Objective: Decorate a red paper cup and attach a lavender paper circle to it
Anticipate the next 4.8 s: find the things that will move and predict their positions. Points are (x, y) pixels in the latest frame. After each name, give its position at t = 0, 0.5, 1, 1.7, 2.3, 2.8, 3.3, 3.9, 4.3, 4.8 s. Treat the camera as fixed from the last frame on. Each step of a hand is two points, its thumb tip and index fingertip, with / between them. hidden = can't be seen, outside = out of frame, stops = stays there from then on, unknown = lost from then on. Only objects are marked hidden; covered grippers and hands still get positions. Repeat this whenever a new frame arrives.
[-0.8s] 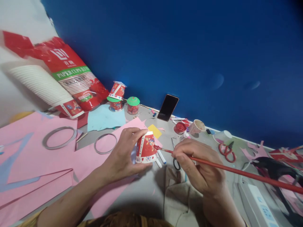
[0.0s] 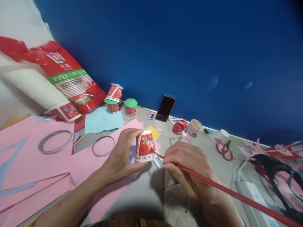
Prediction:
red patterned paper cup: (145, 146) (148, 145) (149, 145) (146, 144) (146, 145) (146, 146) (136, 143) (141, 139) stops
long red paintbrush: (227, 190) (237, 177) (244, 173) (259, 160) (259, 170) (264, 164) (266, 160) (252, 173) (246, 165) (246, 168)
left hand: (142, 154)/(145, 131) (144, 153)/(144, 131) (142, 155)/(143, 129) (143, 156)/(138, 128) (147, 156)/(139, 129) (144, 161)/(140, 130) (128, 152)/(139, 133) (130, 134)/(146, 138) (131, 134)/(146, 140) (132, 136)/(146, 141)
right hand: (167, 167)/(164, 172) (173, 160)/(171, 167) (178, 157)/(177, 165) (193, 145)/(190, 154) (183, 153)/(181, 162) (187, 150)/(183, 158) (208, 139)/(198, 143) (187, 150)/(178, 156) (184, 148)/(177, 158) (184, 146)/(178, 154)

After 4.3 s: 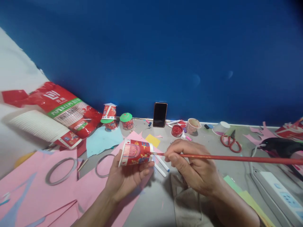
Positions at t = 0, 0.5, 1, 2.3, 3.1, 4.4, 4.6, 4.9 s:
red patterned paper cup: (136, 153) (137, 154) (136, 152) (135, 151) (135, 150) (136, 148) (138, 149) (147, 158)
long red paintbrush: (227, 158) (228, 161) (228, 178) (227, 163) (229, 171) (225, 166) (196, 168) (161, 157)
left hand: (126, 149)/(143, 152) (127, 151)/(143, 152) (129, 150)/(140, 148) (130, 147)/(142, 151) (129, 147)/(141, 150) (127, 148)/(141, 150) (128, 148)/(144, 151) (135, 147)/(151, 164)
right hand: (169, 154)/(167, 164) (169, 152)/(167, 161) (164, 159)/(162, 170) (167, 150)/(164, 156) (165, 157)/(160, 162) (173, 144)/(166, 148) (163, 148)/(159, 141) (160, 157)/(146, 142)

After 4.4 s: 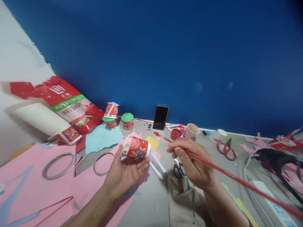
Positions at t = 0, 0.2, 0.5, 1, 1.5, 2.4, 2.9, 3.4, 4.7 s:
red patterned paper cup: (136, 149) (138, 149) (146, 159) (150, 159) (147, 148) (135, 151) (136, 152) (138, 154) (140, 155)
long red paintbrush: (223, 171) (195, 172) (161, 159) (166, 170) (168, 166) (185, 166) (186, 174) (203, 166) (197, 187)
left hand: (127, 147)/(141, 151) (128, 147)/(144, 152) (134, 148)/(150, 165) (135, 150)/(153, 161) (150, 165)/(133, 138) (133, 163)/(125, 138) (135, 164)/(128, 140) (137, 164)/(131, 142) (137, 164)/(135, 144)
right hand: (175, 147)/(168, 150) (164, 151)/(160, 143) (159, 159)/(148, 143) (156, 174)/(151, 142) (156, 171)/(152, 135) (163, 160)/(156, 164) (161, 168)/(153, 171) (173, 160)/(166, 165) (160, 173)/(156, 181)

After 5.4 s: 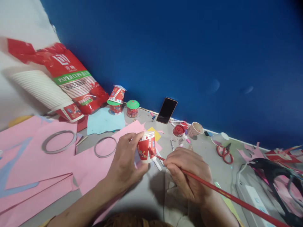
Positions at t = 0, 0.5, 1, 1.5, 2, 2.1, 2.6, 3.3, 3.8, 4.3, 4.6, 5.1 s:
red patterned paper cup: (147, 146) (146, 146) (145, 147) (146, 147) (146, 147) (147, 148) (152, 152) (154, 155) (154, 157) stops
long red paintbrush: (218, 190) (211, 194) (218, 195) (224, 194) (227, 188) (228, 183) (237, 162) (244, 162) (246, 161) (244, 162) (244, 161) (241, 167)
left hand: (142, 155)/(145, 133) (140, 153)/(144, 132) (140, 154)/(144, 133) (141, 154)/(144, 132) (142, 156)/(146, 133) (142, 157)/(147, 133) (141, 160)/(153, 140) (141, 163)/(153, 141) (143, 164)/(155, 142) stops
right hand: (170, 165)/(163, 171) (165, 173)/(162, 180) (163, 173)/(161, 179) (166, 173)/(163, 180) (169, 168)/(166, 177) (169, 166)/(166, 176) (182, 148)/(176, 157) (185, 150)/(180, 161) (187, 151)/(182, 162) (185, 151)/(180, 161) (188, 150)/(181, 161) (183, 156)/(178, 165)

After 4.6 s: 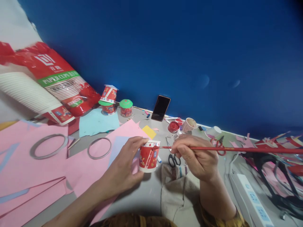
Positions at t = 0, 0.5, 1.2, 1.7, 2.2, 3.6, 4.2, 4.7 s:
red patterned paper cup: (149, 156) (148, 156) (148, 155) (142, 141) (134, 131) (136, 132) (136, 134) (145, 148)
long red paintbrush: (227, 149) (225, 155) (227, 154) (254, 154) (208, 127) (191, 143) (184, 149) (185, 149)
left hand: (139, 163)/(149, 142) (138, 163)/(149, 141) (137, 165)/(148, 141) (140, 150)/(134, 127) (135, 137)/(126, 117) (141, 138)/(128, 122) (128, 138)/(135, 131) (135, 139)/(149, 156)
right hand: (178, 144)/(172, 155) (173, 150)/(169, 160) (172, 151)/(168, 159) (202, 132)/(190, 135) (188, 119)/(181, 120) (185, 138)/(180, 136) (186, 137)/(182, 138) (165, 154)/(166, 125)

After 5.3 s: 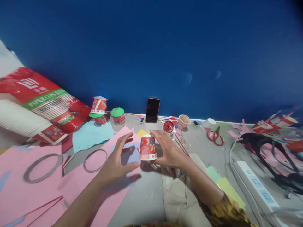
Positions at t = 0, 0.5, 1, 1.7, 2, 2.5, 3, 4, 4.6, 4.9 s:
red patterned paper cup: (148, 148) (139, 143) (129, 139) (130, 136) (128, 135) (136, 130) (144, 134) stops
white marker with red tip: (153, 166) (153, 166) (153, 166) (153, 166) (153, 166) (153, 166) (153, 166) (153, 166) (147, 158) (150, 162)
white marker with blue end: hidden hidden hidden (151, 149) (152, 149) (157, 144) (159, 145) (157, 145) hidden hidden
left hand: (140, 159)/(133, 134) (132, 153)/(132, 132) (128, 146)/(121, 129) (128, 142)/(121, 129) (127, 140)/(118, 127) (132, 134)/(133, 123) (142, 142)/(141, 129) (77, 173)/(76, 172) (106, 193)/(113, 199) (78, 186)/(78, 185)
right hand: (147, 164)/(148, 129) (143, 167)/(147, 132) (150, 156)/(149, 149) (151, 154)/(151, 149) (150, 154)/(151, 149) (157, 148)/(155, 143) (159, 147)/(158, 144) (155, 147)/(158, 146) (150, 154)/(148, 151) (150, 159)/(144, 149)

